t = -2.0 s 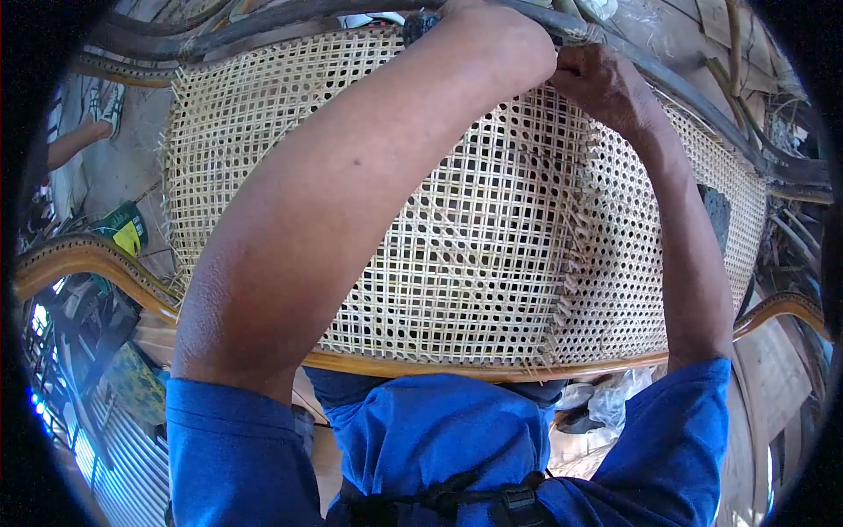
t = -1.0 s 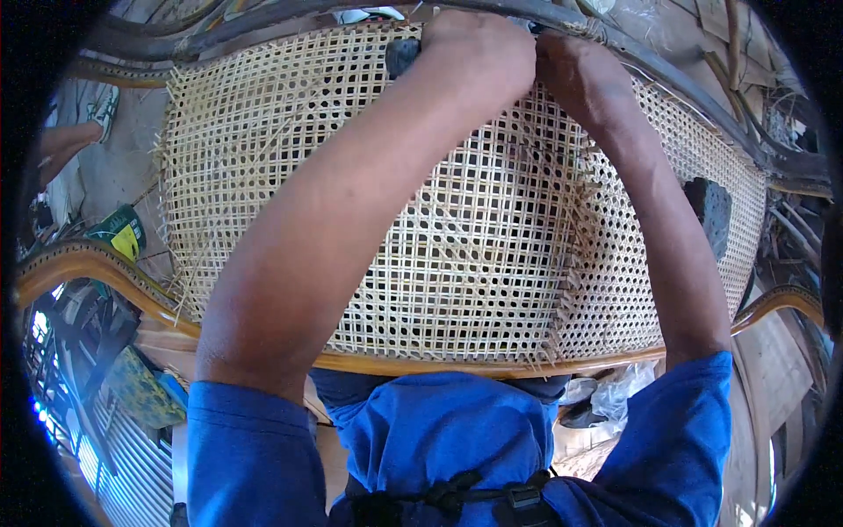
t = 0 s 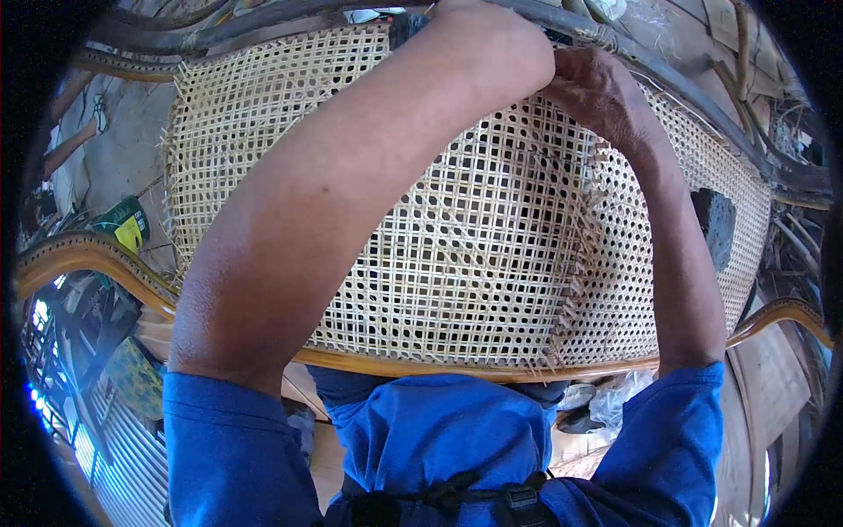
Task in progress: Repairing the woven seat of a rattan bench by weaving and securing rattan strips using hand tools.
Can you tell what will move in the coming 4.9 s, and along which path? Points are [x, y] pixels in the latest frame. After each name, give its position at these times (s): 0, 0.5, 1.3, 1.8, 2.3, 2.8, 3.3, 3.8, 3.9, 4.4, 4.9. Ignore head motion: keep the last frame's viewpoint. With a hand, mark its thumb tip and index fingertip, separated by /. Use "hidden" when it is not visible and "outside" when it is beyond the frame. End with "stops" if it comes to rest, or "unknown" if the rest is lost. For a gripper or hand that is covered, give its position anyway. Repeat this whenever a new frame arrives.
dark-handled metal weaving tool: [414, 29] [428, 38] [401, 65] [407, 74] [471, 114] [372, 168] [271, 277] [220, 340] [217, 349] [232, 360] hidden
thin rattan strip: hidden hidden [531, 47] [593, 42] [536, 80] [475, 149] [475, 149] [253, 331] [243, 335] [226, 329] [189, 336]
left hand: [496, 75]/[489, 61] [509, 78]/[504, 72] [470, 73]/[468, 65] [446, 70]/[403, 103] [473, 125]/[454, 136] [415, 167]/[407, 167] [305, 272]/[302, 277] [251, 330]/[243, 327] [248, 342]/[240, 338] [222, 318]/[225, 319] [190, 334]/[185, 316]
right hand: [545, 81]/[551, 78] [540, 81]/[553, 81] [545, 81]/[535, 70] [596, 35]/[596, 26] [555, 76]/[546, 63] [602, 164]/[605, 152] [599, 158]/[598, 149] [602, 149]/[603, 140] [597, 148]/[598, 139] [632, 352]/[626, 347] [537, 410]/[545, 400]

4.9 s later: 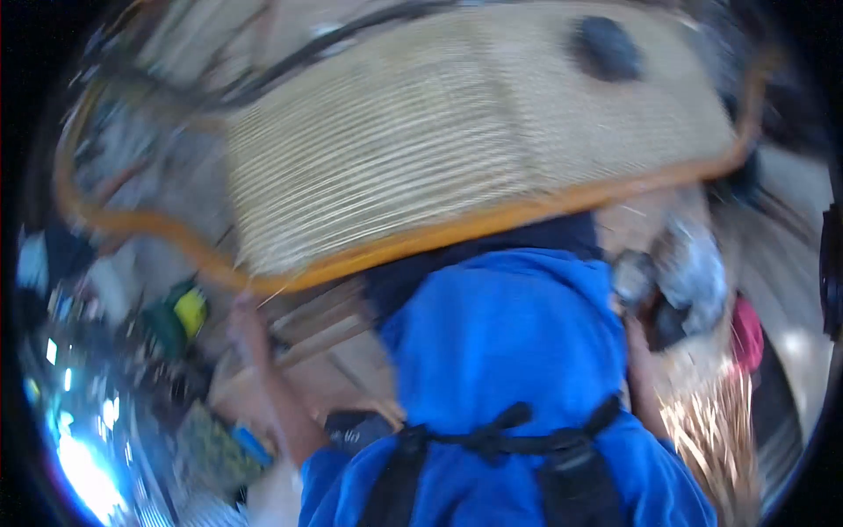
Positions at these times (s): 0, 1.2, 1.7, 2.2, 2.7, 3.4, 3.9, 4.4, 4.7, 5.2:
dark-handled metal weaving tool: hidden [312, 300] [311, 300] [310, 299] [310, 299] [349, 317] [347, 308] [372, 322] [386, 327] [408, 247]
metal scissors: hidden [356, 271] [351, 275] [351, 272] [341, 275] [369, 269] [457, 233] hidden hidden hidden
thin rattan strip: [250, 287] [328, 273] [329, 272] [328, 271] [330, 271] [326, 297] hidden hidden hidden hidden
left hand: [254, 313]/[250, 296] [310, 280]/[317, 283] [309, 281]/[317, 285] [309, 279]/[316, 284] [311, 280]/[316, 284] [309, 301]/[323, 294] [330, 282]/[347, 287] [380, 308]/[385, 331] [368, 283]/[398, 288] [409, 241]/[417, 258]
right hand: [618, 329]/[622, 316] [349, 281]/[390, 285] [341, 290]/[383, 288] [335, 291]/[381, 285] [332, 293]/[375, 291] [354, 290]/[398, 278] [441, 260]/[472, 240] [636, 308]/[631, 303] [611, 252]/[617, 251] [412, 44]/[396, 36]

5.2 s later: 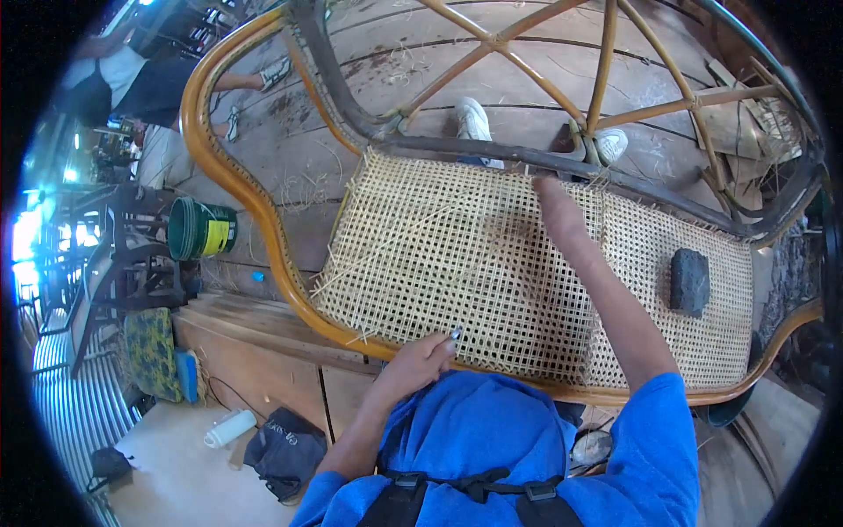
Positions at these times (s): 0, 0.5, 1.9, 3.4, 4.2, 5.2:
dark-handled metal weaving tool: [445, 345] [473, 327] [519, 235] [545, 226] [526, 213] [510, 206]
long thin rattan strip: hidden [554, 195] [662, 199] [718, 201] [591, 186] [591, 185]
left hand: [450, 342]/[445, 356] [492, 309]/[487, 326] [540, 216]/[529, 230] [571, 205]/[562, 219] [545, 214]/[528, 218] [538, 212]/[537, 215]
right hand: [547, 187]/[540, 170] [518, 232]/[511, 218] [710, 191]/[706, 179] unknown

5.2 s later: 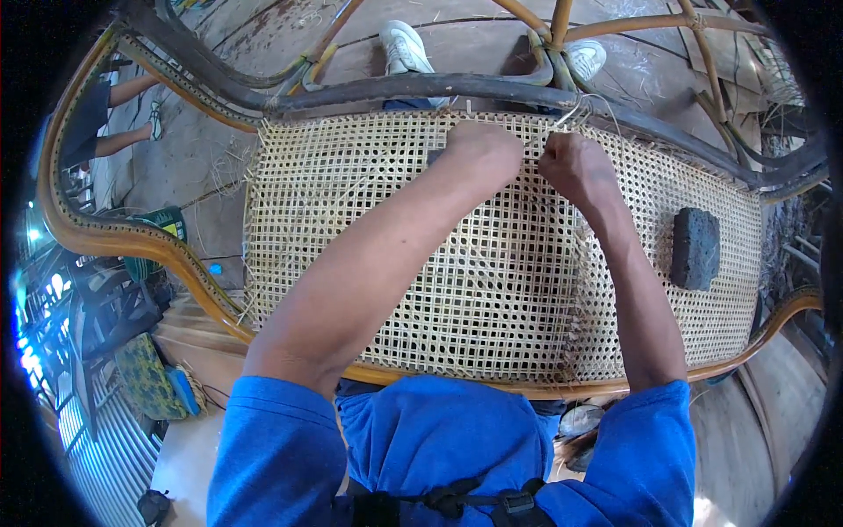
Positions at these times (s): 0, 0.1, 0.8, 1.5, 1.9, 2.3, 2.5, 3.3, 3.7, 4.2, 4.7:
dark-handled metal weaving tool: [454, 158] [453, 154] [429, 166] [431, 177] [380, 175] [394, 178] [414, 166] [400, 176] [383, 205] [414, 175] [429, 175]
long thin rattan strip: [566, 120] [565, 121] [550, 110] [553, 123] [536, 109] [541, 124] [552, 130] [553, 116] [534, 117] [552, 121] [553, 115]
left hand: [494, 162]/[493, 164] [492, 165]/[489, 169] [465, 167]/[448, 167] [480, 179]/[474, 179] [437, 176]/[421, 178] [443, 168]/[427, 172] [458, 170]/[456, 176] [447, 176]/[438, 182] [423, 193]/[410, 202] [460, 184]/[460, 189] [472, 181]/[474, 183]
right hand: [546, 158]/[551, 160] [539, 162]/[546, 162] [505, 166]/[511, 159] [519, 168]/[528, 170] [515, 165]/[511, 149] [486, 171]/[494, 167] [510, 172]/[522, 171] [513, 175]/[503, 159] [480, 190]/[483, 179] [514, 185]/[521, 183] [508, 169]/[517, 170]

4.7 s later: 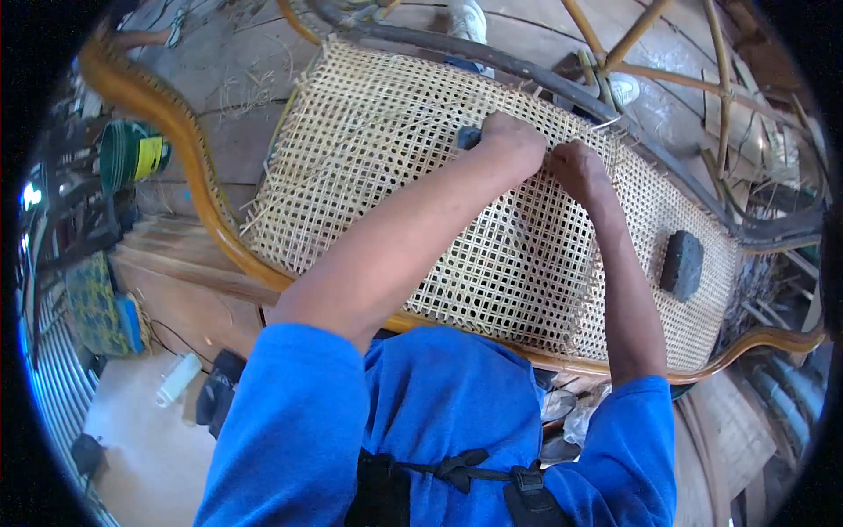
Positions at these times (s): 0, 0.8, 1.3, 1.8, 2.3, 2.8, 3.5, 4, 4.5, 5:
dark-handled metal weaving tool: [479, 140] [474, 150] [454, 143] [512, 144] [518, 147] [471, 165] [271, 259] [224, 303] [205, 326] [551, 163]
long thin rattan strip: [601, 126] [602, 133] [594, 121] [598, 127] [605, 144] [567, 153] [455, 187] [417, 216] [384, 234] [652, 157]
left hand: [519, 156]/[517, 159] [517, 165]/[517, 162] [499, 153]/[491, 152] [520, 159]/[503, 160] [523, 156]/[507, 172] [466, 183]/[444, 186] [298, 277]/[277, 284] [247, 316]/[242, 332] [221, 336]/[229, 350] [566, 168]/[544, 181]
right hand: [549, 157]/[554, 161] [544, 159]/[557, 163] [553, 160]/[546, 152] [554, 167]/[547, 155] [594, 162]/[597, 158] [637, 142]/[634, 141] [582, 152]/[575, 140] [580, 146]/[570, 132] [566, 177]/[567, 154] [681, 158]/[684, 148]

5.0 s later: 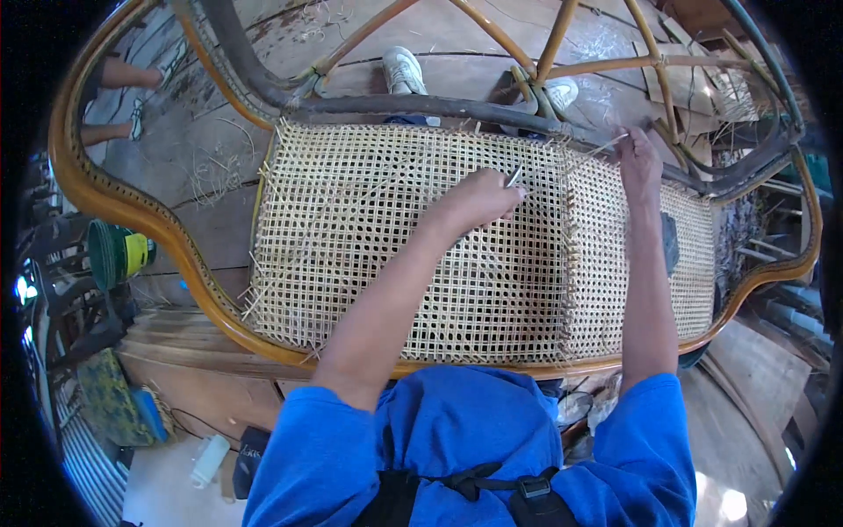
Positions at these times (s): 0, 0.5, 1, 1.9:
dark-handled metal weaving tool: [498, 194] [441, 206] [424, 182] [405, 207]
long thin rattan strip: [593, 153] [495, 192] [496, 197] [477, 200]
left hand: [512, 194]/[496, 211] [475, 198]/[445, 211] [464, 191]/[460, 193] [444, 203]/[425, 211]
right hand: [620, 143]/[620, 132] [501, 199]/[505, 197] [498, 198]/[506, 201] [478, 207]/[485, 210]

